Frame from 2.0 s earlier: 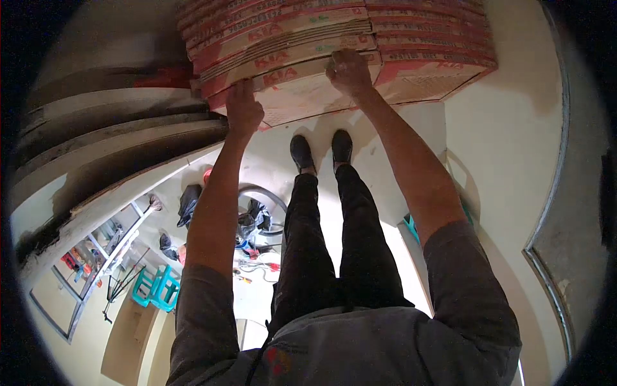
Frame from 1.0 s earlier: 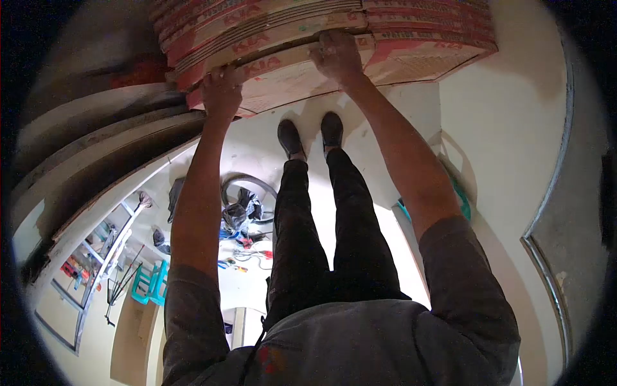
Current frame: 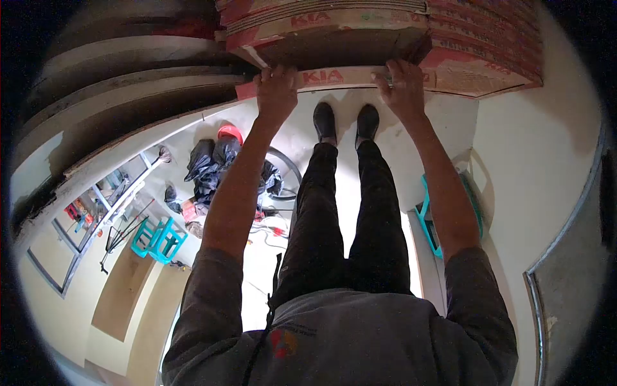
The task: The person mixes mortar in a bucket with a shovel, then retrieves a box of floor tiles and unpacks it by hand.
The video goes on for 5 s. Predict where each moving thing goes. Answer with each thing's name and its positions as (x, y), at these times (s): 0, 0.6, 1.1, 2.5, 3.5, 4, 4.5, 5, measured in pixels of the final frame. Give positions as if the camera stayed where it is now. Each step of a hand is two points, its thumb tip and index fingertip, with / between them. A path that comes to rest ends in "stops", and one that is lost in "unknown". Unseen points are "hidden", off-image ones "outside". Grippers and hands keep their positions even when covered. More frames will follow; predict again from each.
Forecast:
red and brown cardboard box of floor tiles: (335, 79) (337, 102) (343, 114) (345, 127) (366, 206) (362, 233) (387, 242) (386, 249)
left hand: (292, 83)/(292, 70) (302, 120)/(304, 100) (307, 151)/(312, 135) (298, 87)/(294, 98) (339, 161)/(313, 154) (405, 192)/(375, 169) (444, 227)/(432, 222) (437, 235)/(434, 230)
right hand: (375, 75)/(389, 64) (404, 94)/(410, 92) (405, 110)/(403, 117) (388, 95)/(397, 101) (428, 195)/(426, 192) (396, 236)/(388, 232) (377, 252)/(365, 245) (370, 271)/(359, 265)

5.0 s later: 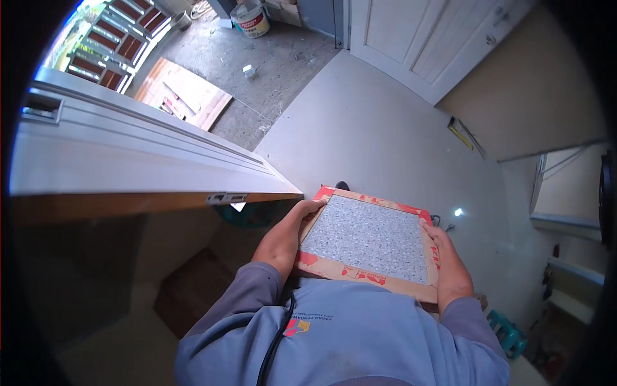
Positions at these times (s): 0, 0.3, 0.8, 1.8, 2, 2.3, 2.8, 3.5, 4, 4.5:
red and brown cardboard box of floor tiles: (368, 238) (365, 243) (370, 230) (358, 223) (358, 219) (356, 219) (358, 223) (303, 176) (249, 102) (205, 38)
left hand: (338, 191)/(331, 205) (321, 204)/(316, 218) (321, 203)/(319, 216) (300, 209)/(297, 217) (299, 208)/(296, 214) (296, 211)/(295, 214) (300, 222)/(299, 225) (238, 197)/(248, 201) (192, 147)/(208, 147) (158, 79)/(170, 82)
right hand: (427, 214)/(424, 225) (418, 221)/(416, 230) (418, 204)/(417, 212) (403, 186)/(406, 190) (403, 182)/(404, 183) (400, 183)/(400, 185) (394, 186)/(405, 191) (314, 102)/(335, 112) (241, 24)/(272, 22) outside

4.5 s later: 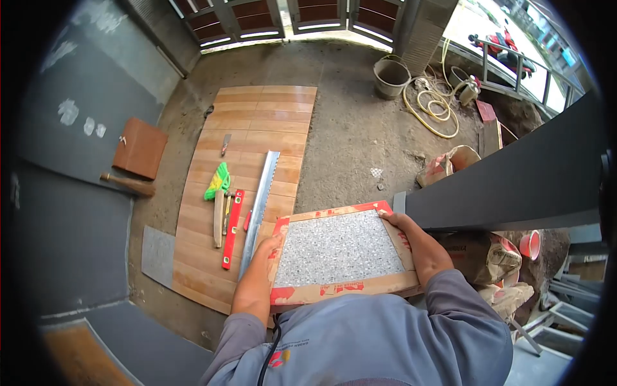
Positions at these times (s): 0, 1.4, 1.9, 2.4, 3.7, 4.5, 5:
red and brown cardboard box of floor tiles: (339, 250) (339, 100) (333, 78) (330, 56) (315, 41) (322, 44) (331, 51)
left hand: (283, 232)/(285, 237) (298, 89)/(297, 98) (302, 58)/(297, 69) (304, 40)/(298, 47) (306, 27)/(298, 32) (332, 31)/(327, 33) (344, 38)/(342, 40)
right hand: (378, 214)/(387, 225) (371, 77)/(380, 91) (366, 69)/(374, 82) (363, 52)/(370, 64) (347, 42)/(349, 54) (345, 58)/(338, 65) (350, 67)/(343, 73)

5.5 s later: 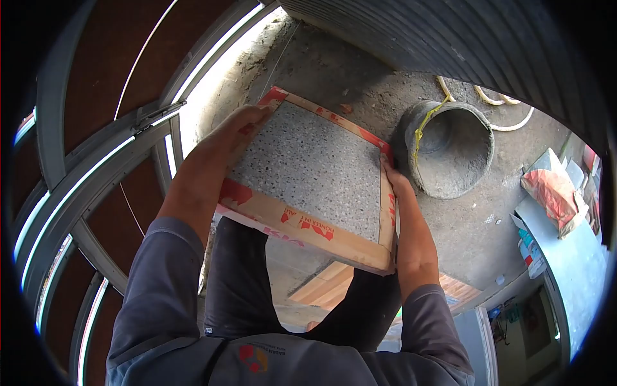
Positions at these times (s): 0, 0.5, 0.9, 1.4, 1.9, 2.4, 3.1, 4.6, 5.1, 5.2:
red and brown cardboard box of floor tiles: (310, 170) (309, 169) (310, 165) (312, 154) (311, 135) (312, 115) (308, 122) (353, 100) (367, 90) (371, 87)
grey bucket with yellow handle: (446, 150) (446, 150) (446, 150) (446, 150) (446, 150) (446, 150) (462, 164) (479, 186) stops
left hand: (267, 101)/(268, 109) (264, 118)/(255, 124) (237, 139)/(234, 145) (247, 127)/(226, 141) (232, 95)/(214, 116) (224, 73)/(232, 85) (209, 89)/(214, 94) (234, 25)/(245, 28) outside/(250, 5) outside/(251, 0)
right hand: (381, 156)/(380, 167) (381, 159)/(374, 172) (389, 188)/(376, 190) (398, 193)/(387, 195) (406, 170)/(396, 172) (423, 158)/(413, 169) (469, 199)/(466, 201) (456, 146)/(446, 146) (470, 136)/(455, 128) (472, 132)/(455, 125)

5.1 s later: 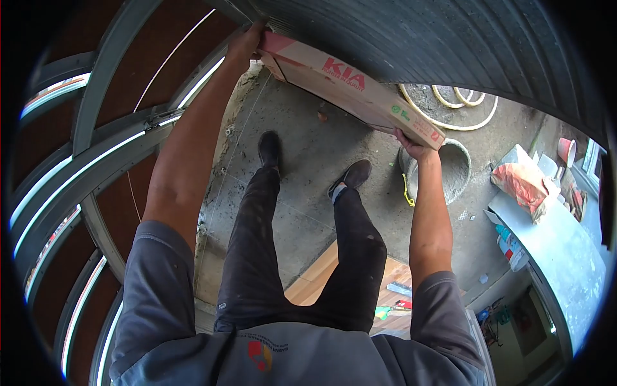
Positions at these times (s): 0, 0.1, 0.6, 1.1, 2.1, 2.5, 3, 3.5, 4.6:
red and brown cardboard box of floor tiles: (339, 92) (342, 90) (344, 87) (346, 81) (343, 87) (343, 87) (343, 87) (343, 87) (330, 80)
left hand: (264, 19)/(266, 29) (265, 15)/(267, 26) (271, 6)/(266, 20) (272, 8)/(268, 15) (170, 185)/(172, 183) (166, 156)/(178, 147) (173, 197)/(177, 188) (217, 101)/(206, 83) (278, 52)/(261, 36)
right hand: (421, 122)/(408, 117) (422, 120)/(409, 116) (422, 117)/(410, 113) (426, 117)/(413, 119) (351, 305)/(348, 304) (356, 300)/(352, 299) (387, 278)/(384, 276) (383, 205)/(388, 197) (294, 54)/(284, 32)

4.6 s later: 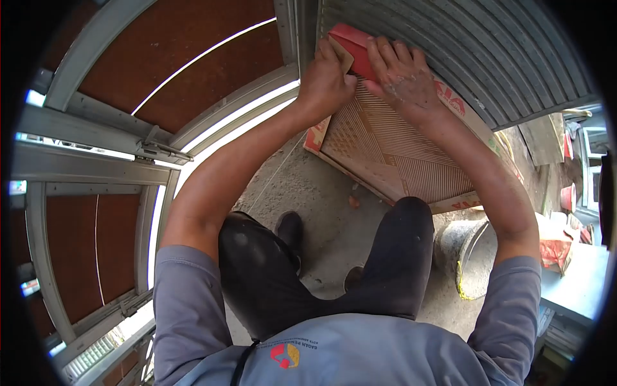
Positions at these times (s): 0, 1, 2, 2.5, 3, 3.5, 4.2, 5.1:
red and brown cardboard box of floor tiles: (395, 135) (392, 135) (392, 132) (396, 137) (394, 141) (400, 143) (422, 158) (401, 140)
left hand: (349, 75)/(331, 49) (331, 61)/(325, 39) (326, 48)/(333, 41) (326, 43)/(337, 38) (337, 30)/(345, 35) (328, 32)/(336, 37) (331, 28)/(336, 34) (323, 16)/(328, 23)
right hand: (371, 81)/(373, 42) (364, 52)/(367, 39) (363, 43)/(372, 35) (398, 75)/(417, 64) (410, 67)/(420, 65) (456, 95)/(481, 76) (526, 172)/(538, 162) (495, 279)/(490, 285)

